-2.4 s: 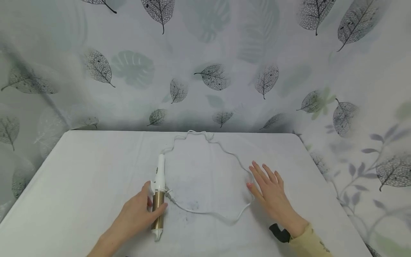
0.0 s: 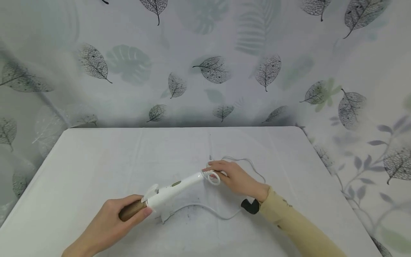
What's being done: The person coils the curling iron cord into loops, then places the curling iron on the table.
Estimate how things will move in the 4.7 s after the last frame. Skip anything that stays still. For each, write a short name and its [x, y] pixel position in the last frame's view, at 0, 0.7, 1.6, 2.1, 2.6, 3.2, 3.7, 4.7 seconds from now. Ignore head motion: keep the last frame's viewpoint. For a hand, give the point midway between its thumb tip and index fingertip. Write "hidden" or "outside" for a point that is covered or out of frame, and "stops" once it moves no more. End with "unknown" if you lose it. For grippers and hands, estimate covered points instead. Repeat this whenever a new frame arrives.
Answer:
white and gold curling iron: [163, 196] [172, 202] [167, 183] [165, 177] [165, 180] [172, 195] [175, 203] [170, 189]
white power cord with plug: [258, 173] [253, 167] [259, 180] [260, 184] [261, 183] [263, 184] [268, 228] [270, 234]
left hand: [151, 207] [161, 214] [155, 198] [152, 193] [152, 196] [158, 209] [158, 217] [155, 206]
right hand: [210, 173] [206, 181] [201, 176] [204, 177] [204, 184] [209, 183] [209, 180] [206, 180]

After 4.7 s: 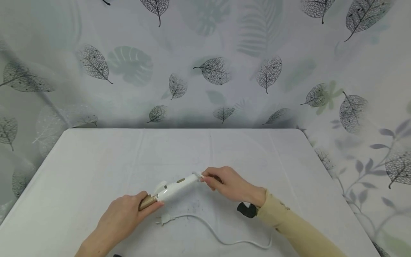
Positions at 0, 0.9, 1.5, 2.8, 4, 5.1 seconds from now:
white and gold curling iron: [170, 191] [166, 180] [163, 176] [174, 199] [179, 202] [177, 189]
white power cord with plug: [270, 238] [268, 242] [268, 243] [269, 243] [268, 245] [261, 203]
left hand: [154, 208] [150, 200] [148, 198] [157, 216] [160, 218] [159, 205]
right hand: [205, 182] [208, 181] [213, 183] [213, 182] [212, 181] [205, 198]

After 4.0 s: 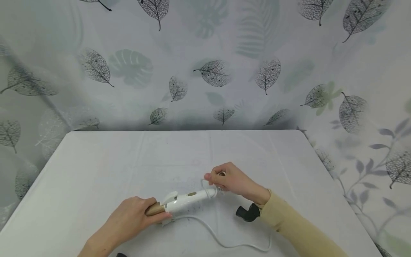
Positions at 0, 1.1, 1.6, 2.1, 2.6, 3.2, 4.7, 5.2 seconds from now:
white and gold curling iron: [179, 203] [177, 190] [169, 182] [172, 184] [175, 191] [181, 202] [172, 186] [172, 179]
white power cord with plug: [268, 246] [261, 203] [259, 204] [274, 252] [272, 240] [270, 238] [266, 241] [262, 244]
left hand: [161, 219] [159, 206] [150, 200] [153, 203] [156, 209] [161, 217] [154, 203] [153, 198]
right hand: [212, 182] [205, 199] [212, 184] [210, 184] [215, 189] [212, 180] [205, 188] [208, 195]

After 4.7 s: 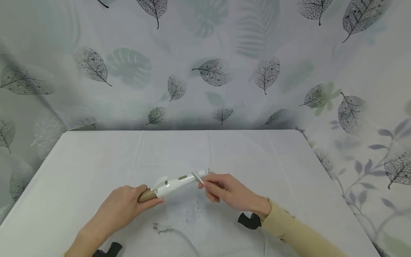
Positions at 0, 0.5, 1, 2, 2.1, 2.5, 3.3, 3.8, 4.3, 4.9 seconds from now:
white and gold curling iron: [171, 186] [170, 180] [171, 182] [177, 181] [177, 184] [179, 186] [179, 187] [177, 185] [176, 181] [174, 178]
white power cord with plug: [265, 243] [261, 246] [259, 244] [250, 229] [250, 227] [249, 223] [250, 229] [250, 234] [252, 245] [227, 204]
left hand: [152, 204] [151, 199] [151, 200] [157, 197] [157, 198] [160, 201] [160, 201] [158, 199] [157, 196] [155, 191]
right hand: [204, 189] [207, 196] [206, 193] [204, 168] [204, 168] [204, 162] [205, 163] [205, 171] [207, 183] [210, 190]

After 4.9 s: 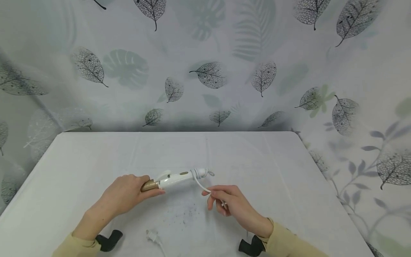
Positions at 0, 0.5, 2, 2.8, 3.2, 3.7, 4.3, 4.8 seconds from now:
white and gold curling iron: [171, 180] [170, 179] [173, 189] [176, 196] [176, 195] [175, 191] [175, 184] [175, 183]
white power cord with plug: [225, 205] [222, 209] [240, 221] [233, 218] [234, 218] [237, 228] [238, 213] [210, 197]
left hand: [152, 193] [151, 194] [152, 203] [156, 209] [157, 209] [156, 205] [157, 200] [155, 198]
right hand: [208, 192] [210, 198] [204, 181] [197, 176] [197, 176] [200, 176] [203, 181] [204, 187]

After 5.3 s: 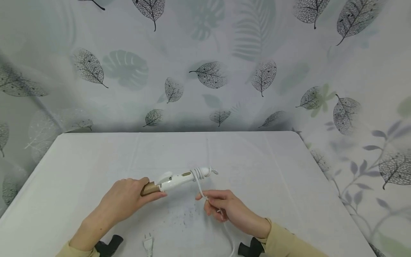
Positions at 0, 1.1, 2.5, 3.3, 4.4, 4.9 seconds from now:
white and gold curling iron: [173, 181] [175, 187] [179, 197] [176, 190] stops
white power cord with plug: [219, 213] [213, 217] [223, 195] [219, 207] [204, 208] [201, 207]
left hand: [154, 197] [155, 202] [159, 210] [156, 204] stops
right hand: [203, 199] [199, 199] [205, 173] [199, 186] [200, 210] [203, 212]

